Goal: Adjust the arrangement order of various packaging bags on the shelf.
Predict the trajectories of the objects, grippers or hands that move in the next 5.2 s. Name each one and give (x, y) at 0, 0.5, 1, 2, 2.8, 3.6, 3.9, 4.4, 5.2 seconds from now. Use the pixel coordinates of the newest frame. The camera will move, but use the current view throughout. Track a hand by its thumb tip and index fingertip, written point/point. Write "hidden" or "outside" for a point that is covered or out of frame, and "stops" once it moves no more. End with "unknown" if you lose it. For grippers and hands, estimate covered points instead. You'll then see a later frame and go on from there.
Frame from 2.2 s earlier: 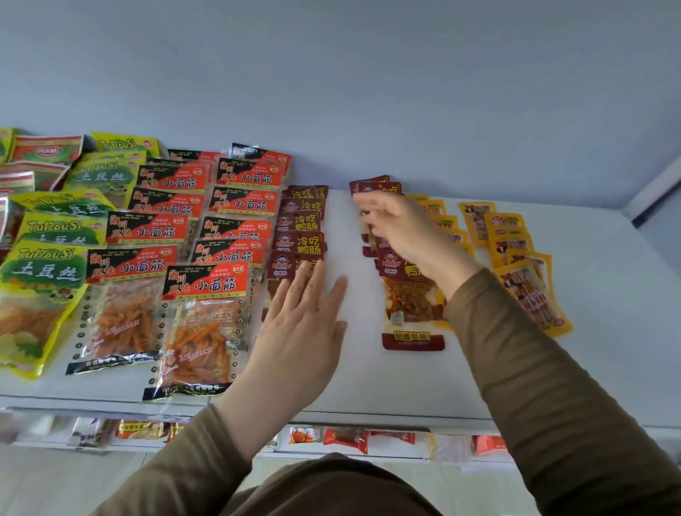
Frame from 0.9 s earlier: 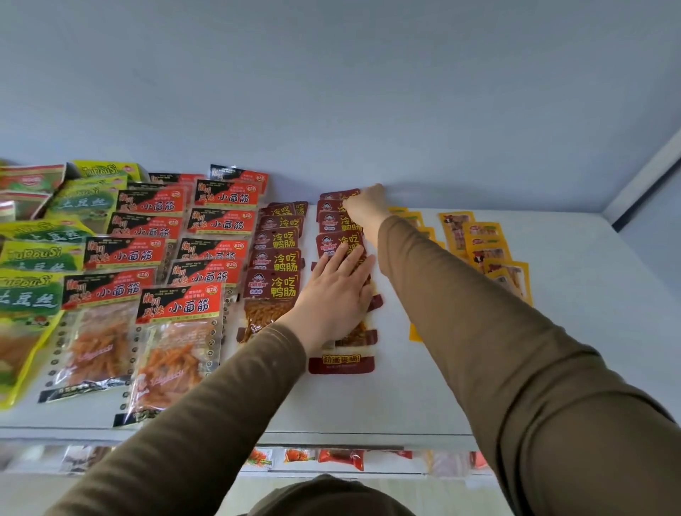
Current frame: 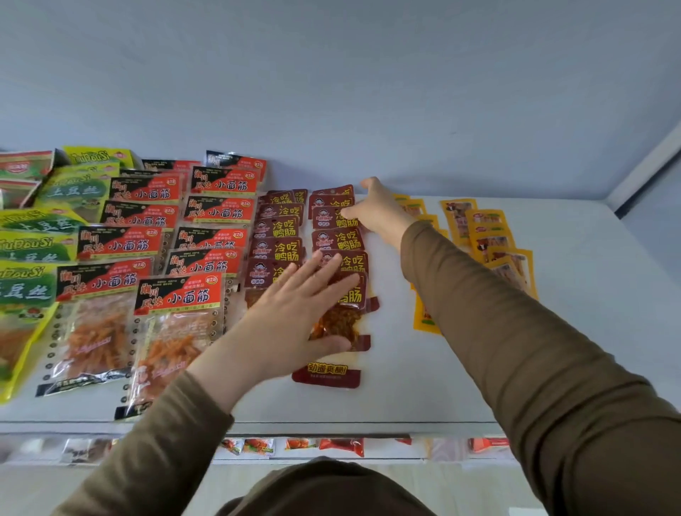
row of maroon duck snack packets: (336, 282) (336, 281) (337, 281) (331, 285) (332, 292) (324, 289) stops
left hand: (355, 337)/(359, 267) (375, 328)/(371, 276) (377, 319)/(373, 297) (295, 203)/(293, 191) (307, 196)/(311, 205) (316, 184)/(321, 185) (375, 220)/(378, 215) (458, 280)/(447, 248) (450, 293)/(436, 263)
right hand: (342, 209)/(363, 184) (346, 212)/(359, 187) (347, 211)/(356, 189) (360, 202)/(357, 197) (349, 207)/(354, 195) (394, 191)/(390, 182) (468, 202)/(452, 191) (445, 217)/(441, 201) (393, 223)/(391, 205)

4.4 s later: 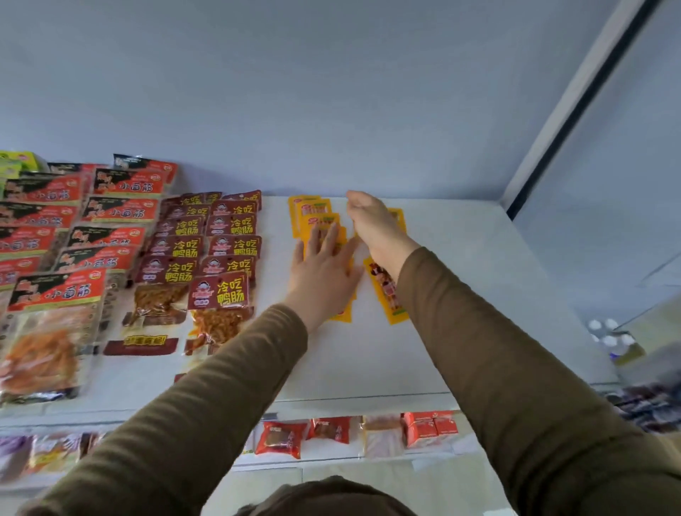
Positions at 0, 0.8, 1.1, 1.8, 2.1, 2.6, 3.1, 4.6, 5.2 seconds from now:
row of yellow snack stick packets: (321, 256) (320, 268) (311, 268) (307, 271) stops
left hand: (361, 264)/(354, 237) (354, 276)/(344, 251) (349, 272)/(335, 237) (345, 292)/(323, 256) (345, 292)/(322, 256) (332, 281)/(311, 241) (329, 324)/(314, 271) (435, 289)/(427, 252) (423, 291)/(422, 260)
right hand: (350, 210)/(348, 196) (307, 218)/(307, 203) (296, 212)/(300, 202) (296, 223)/(290, 208) (296, 222)/(282, 203) (303, 202)/(293, 188) (334, 252)/(321, 236) (399, 216)/(403, 201) (382, 213)/(385, 207)

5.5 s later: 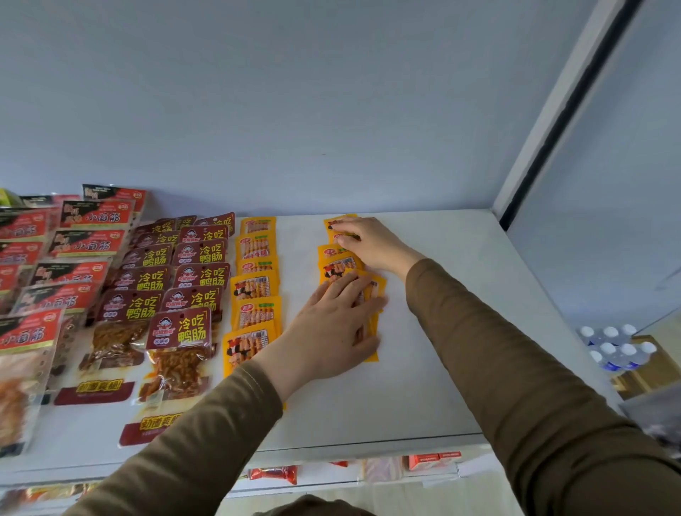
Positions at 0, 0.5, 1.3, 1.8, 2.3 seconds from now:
row of yellow snack stick packets: (346, 282) (324, 282) (320, 296) (322, 297) (327, 294)
left hand: (381, 330)/(388, 291) (357, 340)/(365, 295) (311, 273)/(293, 233) (318, 256)/(305, 235) (285, 258)/(276, 231)
right hand: (338, 235)/(333, 225) (319, 226)/(314, 216) (350, 231)/(350, 213) (338, 233)/(334, 215) (324, 250)/(319, 234)

